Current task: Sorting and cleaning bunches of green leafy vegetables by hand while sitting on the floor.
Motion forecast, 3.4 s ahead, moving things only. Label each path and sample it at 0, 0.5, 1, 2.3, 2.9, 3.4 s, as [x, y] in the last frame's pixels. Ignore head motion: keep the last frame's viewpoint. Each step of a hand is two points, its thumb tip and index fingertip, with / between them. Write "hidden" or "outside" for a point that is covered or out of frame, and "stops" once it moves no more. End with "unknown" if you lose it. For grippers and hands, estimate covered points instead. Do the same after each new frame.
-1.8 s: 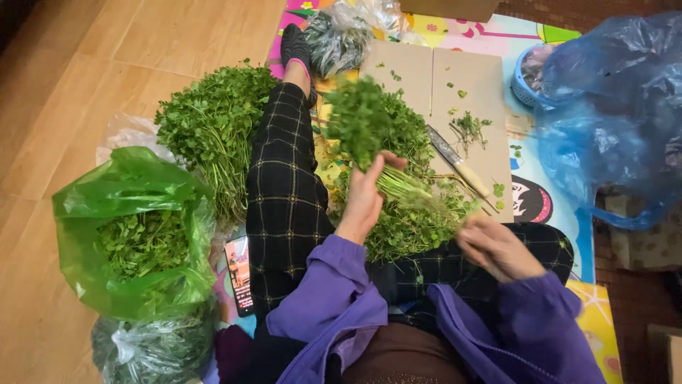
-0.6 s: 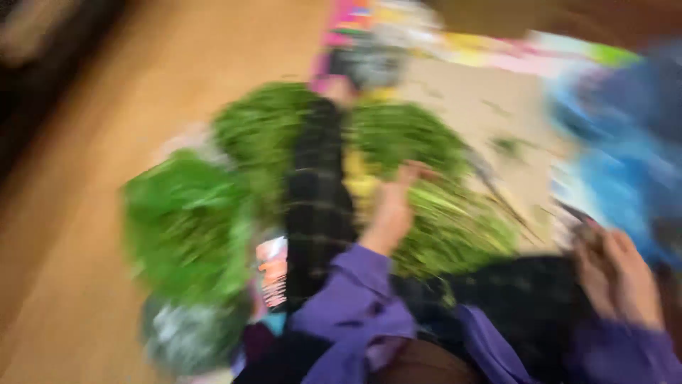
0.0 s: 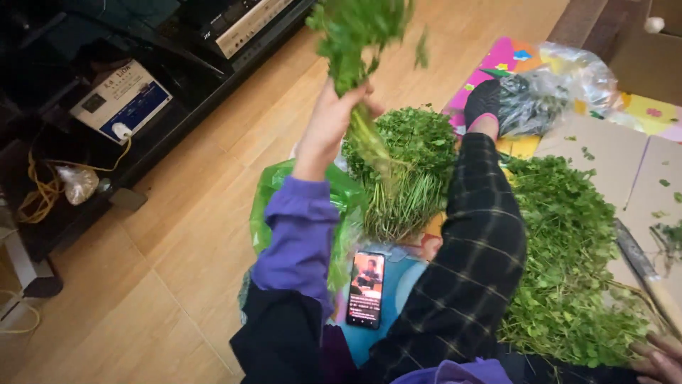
large bunch of leafy greens: [559, 211] [559, 211] [559, 211] [537, 192] [583, 190] [653, 177]
left hand: [366, 81]/[365, 69] [396, 158]/[361, 141] [387, 150]/[352, 127] [508, 301]/[528, 276] [508, 301]/[513, 280] [503, 304]/[506, 287]
right hand: [654, 354]/[647, 329] [665, 355]/[656, 332] [654, 325]/[643, 308] [541, 205]/[574, 167] [587, 209]/[599, 196] [665, 283]/[677, 263]

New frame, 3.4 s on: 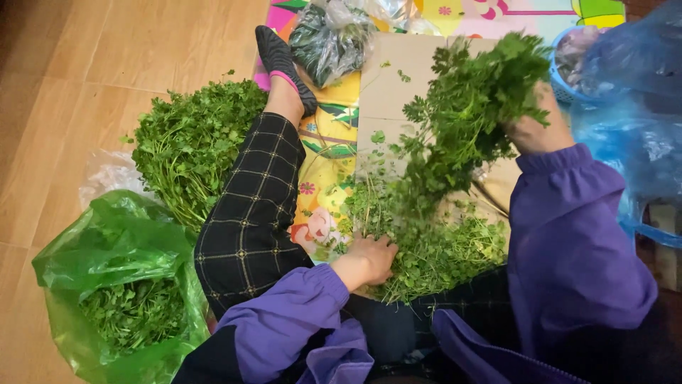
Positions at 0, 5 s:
left hand: [390, 271]/[388, 249] [412, 178]/[441, 191]

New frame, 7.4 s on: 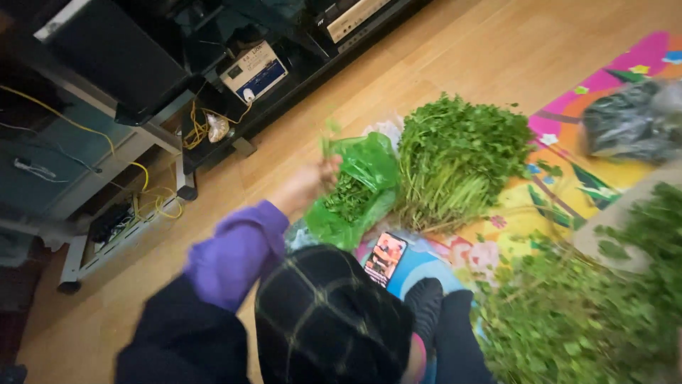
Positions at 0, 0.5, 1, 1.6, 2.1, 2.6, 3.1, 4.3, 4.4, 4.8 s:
large bunch of leafy greens: hidden [680, 267] [680, 267] [680, 267] [679, 276] [638, 267] stops
left hand: [331, 168]/[337, 161] [334, 197]/[328, 182] [545, 265]/[551, 241] [595, 305]/[584, 285] [642, 319]/[607, 293] [650, 325]/[600, 288] [620, 304]/[582, 285] [619, 345]/[589, 304] [574, 299]/[559, 265] [383, 162]/[380, 154]

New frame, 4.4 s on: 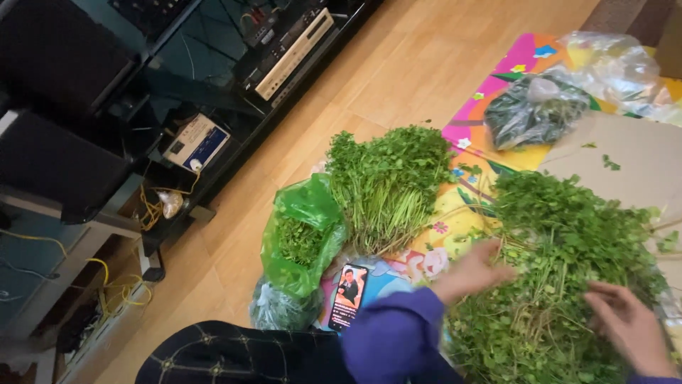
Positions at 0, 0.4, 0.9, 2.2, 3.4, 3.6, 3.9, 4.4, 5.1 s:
pile of aligned leafy greens: [387, 185] [387, 185] [387, 185] [369, 182] [381, 170] [383, 170] [386, 170] stops
left hand: [507, 272]/[494, 244] [327, 193]/[323, 187] [327, 207]/[324, 203] [335, 202]/[331, 198] [366, 204]/[367, 189] [373, 204]/[363, 186] [383, 216]/[365, 191] [387, 210]/[358, 185] [503, 274]/[506, 243]
right hand: [590, 302]/[592, 288] [536, 281]/[532, 266] [361, 173]/[365, 165] [360, 213]/[364, 207] [371, 183]/[367, 173] [369, 174]/[364, 163] [374, 179]/[368, 166] [536, 229]/[533, 215] [642, 290]/[641, 284]

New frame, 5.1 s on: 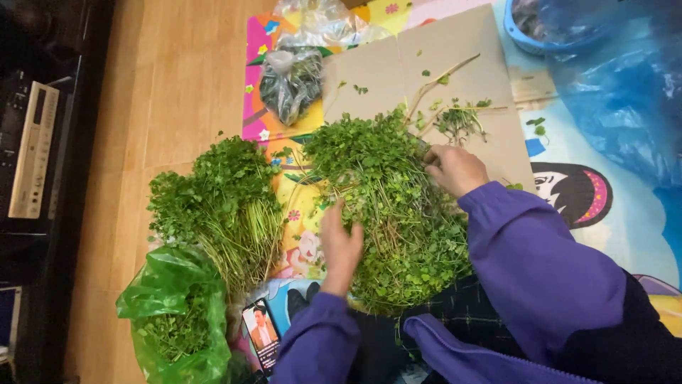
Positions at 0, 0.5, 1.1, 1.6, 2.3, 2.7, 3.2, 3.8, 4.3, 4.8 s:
small bunch of leafy greens: hidden hidden hidden hidden [366, 181] [354, 168] [300, 160] [300, 133] [356, 159] [347, 164]
left hand: [355, 226]/[340, 201] [393, 199]/[365, 194] [384, 201]/[365, 190] [395, 190]/[370, 199] [375, 189]/[364, 197] [350, 181]/[343, 192] [269, 193]/[264, 208] [316, 193]/[318, 194] [372, 214]/[372, 214] [373, 209]/[360, 204]
right hand: [432, 170]/[429, 166] [424, 176]/[423, 173] [420, 179]/[424, 174] [416, 175]/[418, 167] [413, 185]/[404, 177] [414, 184]/[406, 175] [414, 186]/[407, 177] [382, 217]/[368, 198] [384, 194]/[379, 179] [382, 198]/[376, 197]

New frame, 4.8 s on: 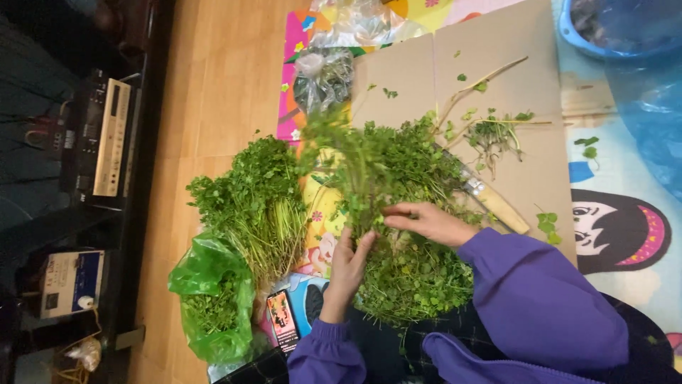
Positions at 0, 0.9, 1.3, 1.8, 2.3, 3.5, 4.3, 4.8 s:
small bunch of leafy greens: [357, 181] [401, 209] [393, 213] [339, 228] [309, 236] [305, 247] [311, 245] [320, 246]
left hand: [378, 232]/[369, 221] [431, 242]/[424, 225] [384, 227]/[365, 228] [346, 221]/[359, 218] [306, 241]/[309, 239] [288, 240]/[304, 239] [310, 243]/[324, 236] [326, 250]/[305, 254]
right hand: [390, 219]/[387, 214] [410, 211]/[419, 225] [395, 214]/[399, 177] [367, 263]/[356, 239] [378, 259]/[375, 248] [394, 272]/[394, 269] [366, 264]/[364, 250] [368, 267]/[356, 253]

